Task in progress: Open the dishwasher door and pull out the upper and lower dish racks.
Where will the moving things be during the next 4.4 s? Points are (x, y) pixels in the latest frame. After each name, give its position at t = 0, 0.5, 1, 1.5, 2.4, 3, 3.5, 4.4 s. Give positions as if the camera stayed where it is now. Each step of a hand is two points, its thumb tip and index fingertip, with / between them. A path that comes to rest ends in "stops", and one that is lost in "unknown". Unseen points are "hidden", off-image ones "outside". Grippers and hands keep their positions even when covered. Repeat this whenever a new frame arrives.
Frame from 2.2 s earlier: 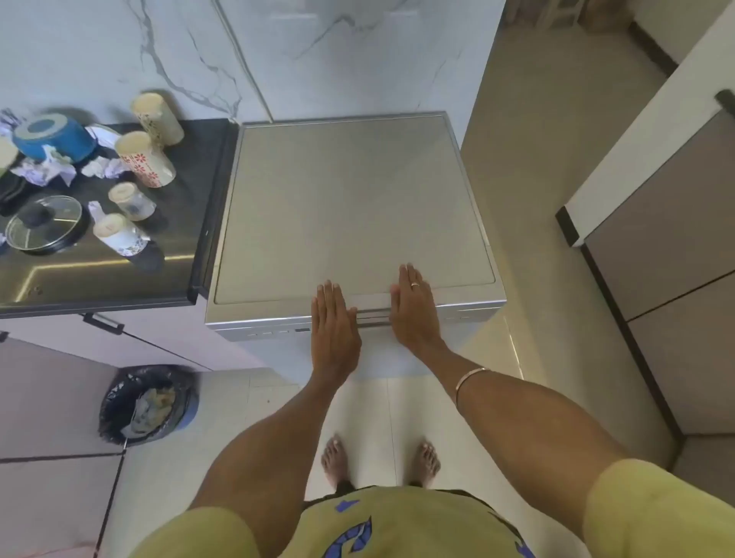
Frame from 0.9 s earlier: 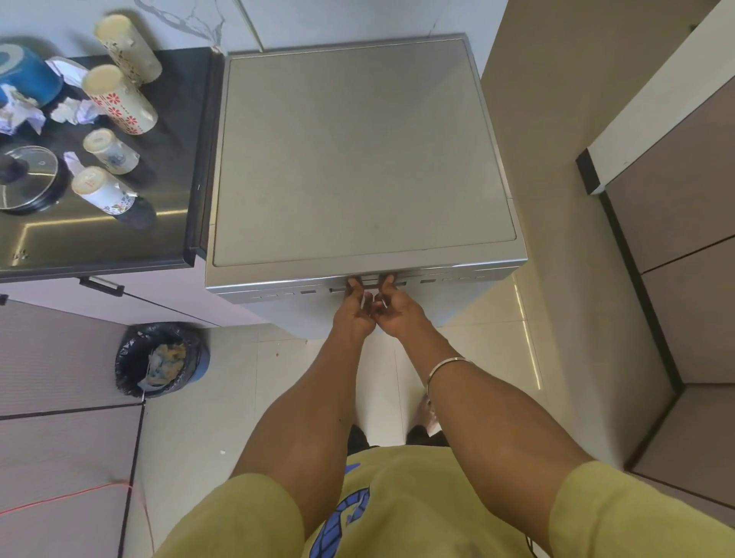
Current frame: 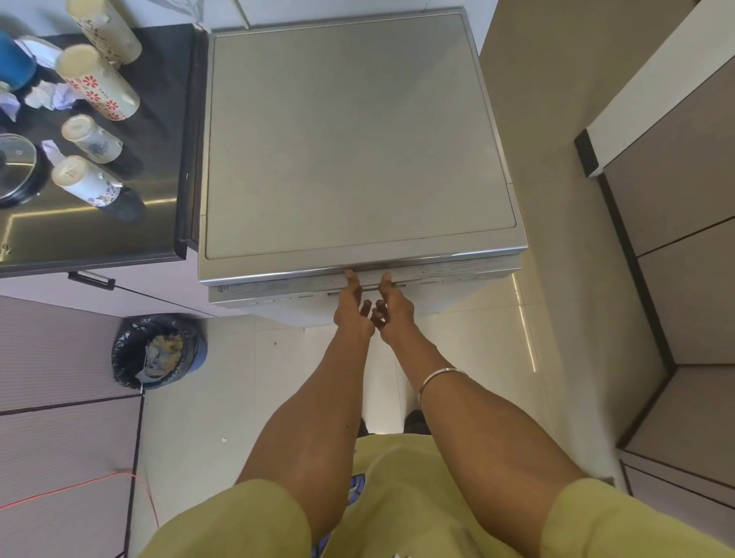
dishwasher door: (365, 295) (371, 300) (372, 342) (377, 395) (379, 398) (378, 388) (377, 385) (378, 366)
left hand: (357, 268)/(364, 285) (361, 283)/(320, 315) (365, 343)/(341, 314) (374, 452)/(360, 420) (374, 507)/(371, 478) (379, 499)/(374, 476) (379, 497)/(373, 473) (373, 426)/(367, 407)
right hand: (381, 274)/(375, 293) (387, 296)/(395, 298) (383, 355)/(397, 306) (417, 453)/(412, 410) (423, 502)/(411, 473) (415, 500)/(407, 472) (413, 495)/(406, 467) (415, 428)/(412, 400)

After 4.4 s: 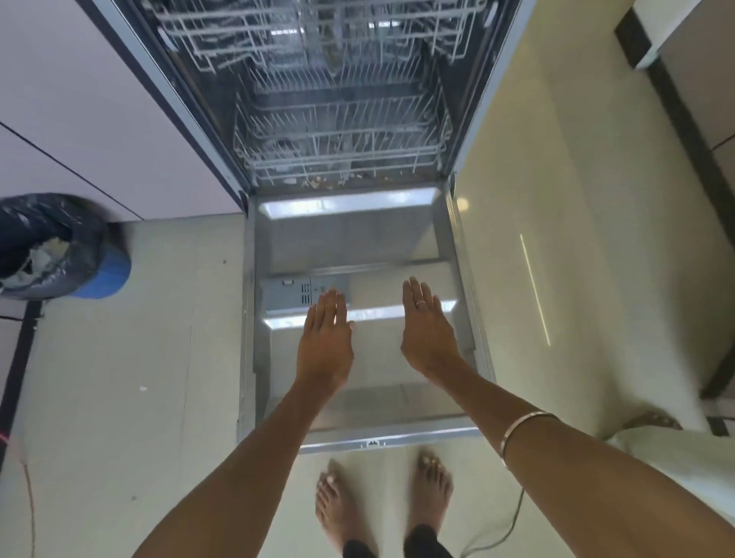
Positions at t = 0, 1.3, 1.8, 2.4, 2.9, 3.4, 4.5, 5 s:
upper wire dish rack: (327, 23) outside outside (330, 25) (334, 77) (335, 139) (338, 156) (340, 131)
left hand: (348, 325)/(338, 295) (291, 39)/(303, 10) (295, 56)/(305, 24) (295, 149)/(308, 112) (309, 192)/(317, 197) (314, 271)/(319, 290) (315, 306)/(316, 303) (227, 357)/(217, 361)
right hand: (419, 326)/(413, 278) (380, 42)/(358, 7) (356, 56)/(368, 37) (372, 135)/(373, 117) (380, 179)/(381, 189) (391, 276)/(394, 285) (396, 284)/(388, 306) (445, 374)/(445, 337)

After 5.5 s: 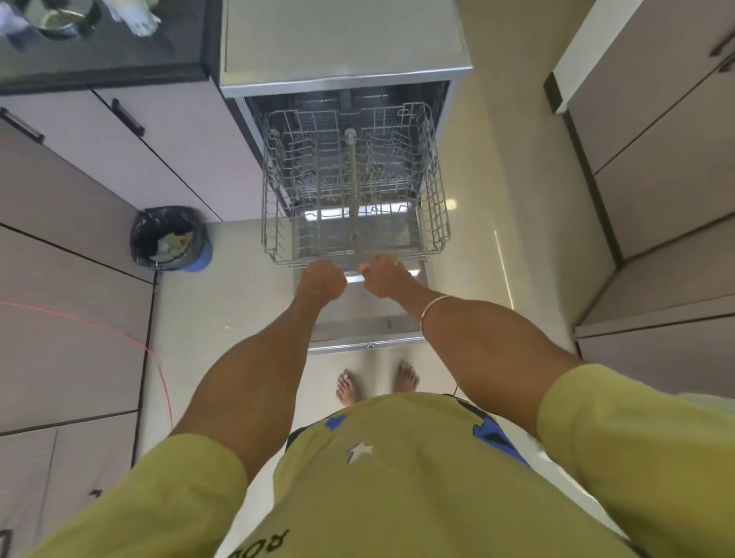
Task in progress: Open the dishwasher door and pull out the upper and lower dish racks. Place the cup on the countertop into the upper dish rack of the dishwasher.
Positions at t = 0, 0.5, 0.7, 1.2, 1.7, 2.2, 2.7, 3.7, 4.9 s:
small white cup with dark floral pattern: (138, 16) (138, 16) (138, 16) (138, 16) (138, 16) (138, 16) (138, 16) (141, 11) (211, 55)
small pale patterned cup: outside outside outside outside outside outside outside outside (187, 23)
left hand: (336, 269)/(329, 270) (302, 253)/(295, 254) (261, 252)/(254, 251) (85, 286)/(97, 284) (66, 220)/(72, 228) (41, 105)/(54, 120) outside/(57, 16) outside (175, 24)/(179, 14)
right hand: (368, 274)/(371, 269) (332, 247)/(338, 241) (295, 246)/(303, 236) (151, 248)/(161, 236) (106, 200)/(124, 192) (84, 84)/(103, 94) outside (103, 6)/outside (175, 45)/(205, 36)

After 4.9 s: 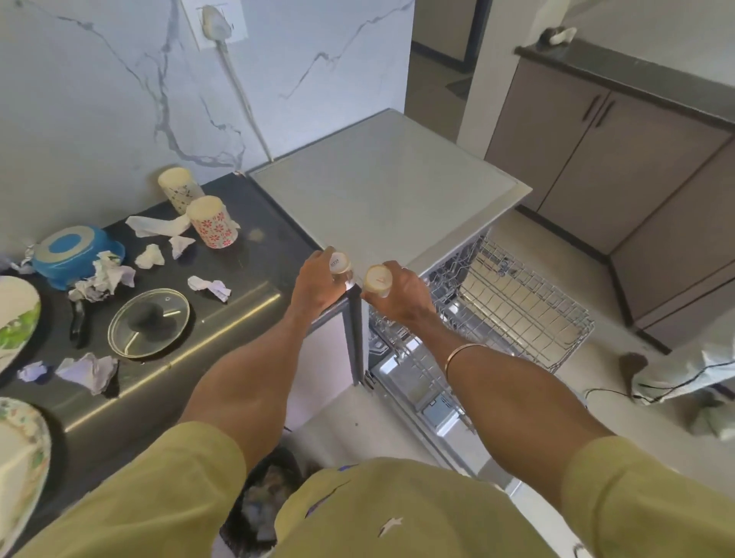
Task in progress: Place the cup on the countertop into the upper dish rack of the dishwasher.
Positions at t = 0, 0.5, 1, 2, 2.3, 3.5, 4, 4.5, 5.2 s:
small white cup with dark floral pattern: (378, 282) (436, 333) (494, 386) (570, 344) (545, 329) (412, 333) stops
small pale patterned cup: (340, 266) (395, 321) (447, 378) (510, 355) (497, 348) (396, 313) (390, 314) stops
left hand: (348, 273)/(341, 263) (406, 328)/(389, 315) (462, 387)/(439, 366) (525, 358)/(499, 350) (513, 349)/(487, 342) (393, 327)/(382, 307) (386, 329)/(374, 311) (409, 338)/(385, 317) (452, 353)/(435, 328)
right hand: (365, 291)/(384, 269) (433, 349)/(446, 318) (492, 409)/(503, 372) (581, 361)/(575, 332) (556, 344)/(546, 319) (416, 341)/(412, 320) (405, 346)/(401, 320) (416, 343)/(408, 312) (472, 320)/(454, 301)

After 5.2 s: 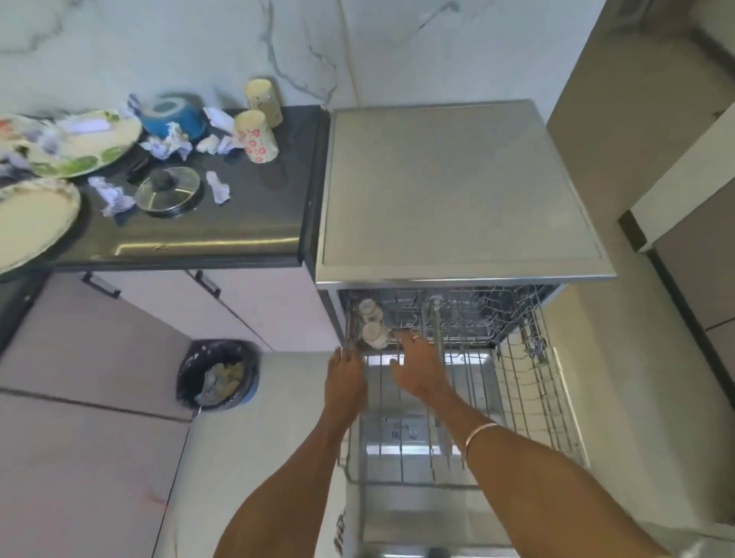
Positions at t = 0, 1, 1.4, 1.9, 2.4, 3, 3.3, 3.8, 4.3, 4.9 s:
tall mug with red flowers: (256, 136) (256, 136) (256, 136) (256, 136) (256, 136) (256, 136) (258, 137) (263, 142) (265, 138) (276, 131)
tall cream mug with dark pattern: (263, 100) (263, 100) (263, 100) (263, 100) (263, 100) (263, 100) (263, 100) (266, 96) (266, 92) (239, 78)
left hand: (352, 374)/(357, 341) (270, 409)/(276, 387) (159, 424)/(168, 418) (114, 366)/(124, 351) (139, 211)/(149, 226) (205, 120)/(207, 109) (221, 90)/(223, 85) (271, 105)/(256, 81) (274, 96)/(260, 79) (248, 82)/(232, 61)
right hand: (393, 360)/(396, 331) (313, 386)/(325, 367) (185, 410)/(210, 381) (171, 346)/(191, 323) (219, 209)/(236, 194) (229, 134)/(254, 116) (219, 121)/(253, 104) (229, 129)/(256, 111) (232, 126)/(257, 105) (240, 121)/(267, 96)

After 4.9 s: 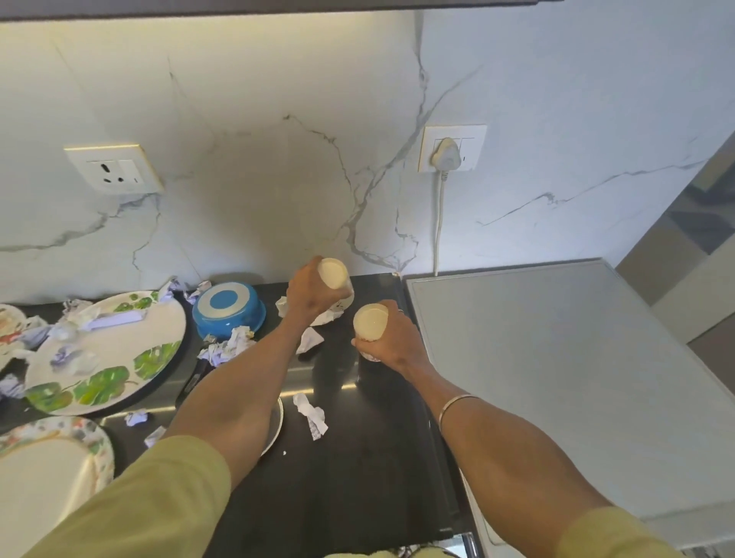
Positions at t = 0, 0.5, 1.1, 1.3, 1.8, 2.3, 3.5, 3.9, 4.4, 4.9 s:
tall mug with red flowers: (371, 329) (378, 360) (394, 501) outside outside outside outside outside outside outside
tall cream mug with dark pattern: (334, 281) (319, 332) (332, 462) (364, 523) outside outside outside outside outside outside
left hand: (353, 290)/(325, 263) (339, 343)/(307, 310) (351, 492)/(330, 433) outside/(363, 486) outside outside outside outside outside outside
right hand: (351, 343)/(377, 306) (355, 383)/(385, 340) (354, 549)/(412, 495) outside outside outside outside outside outside outside

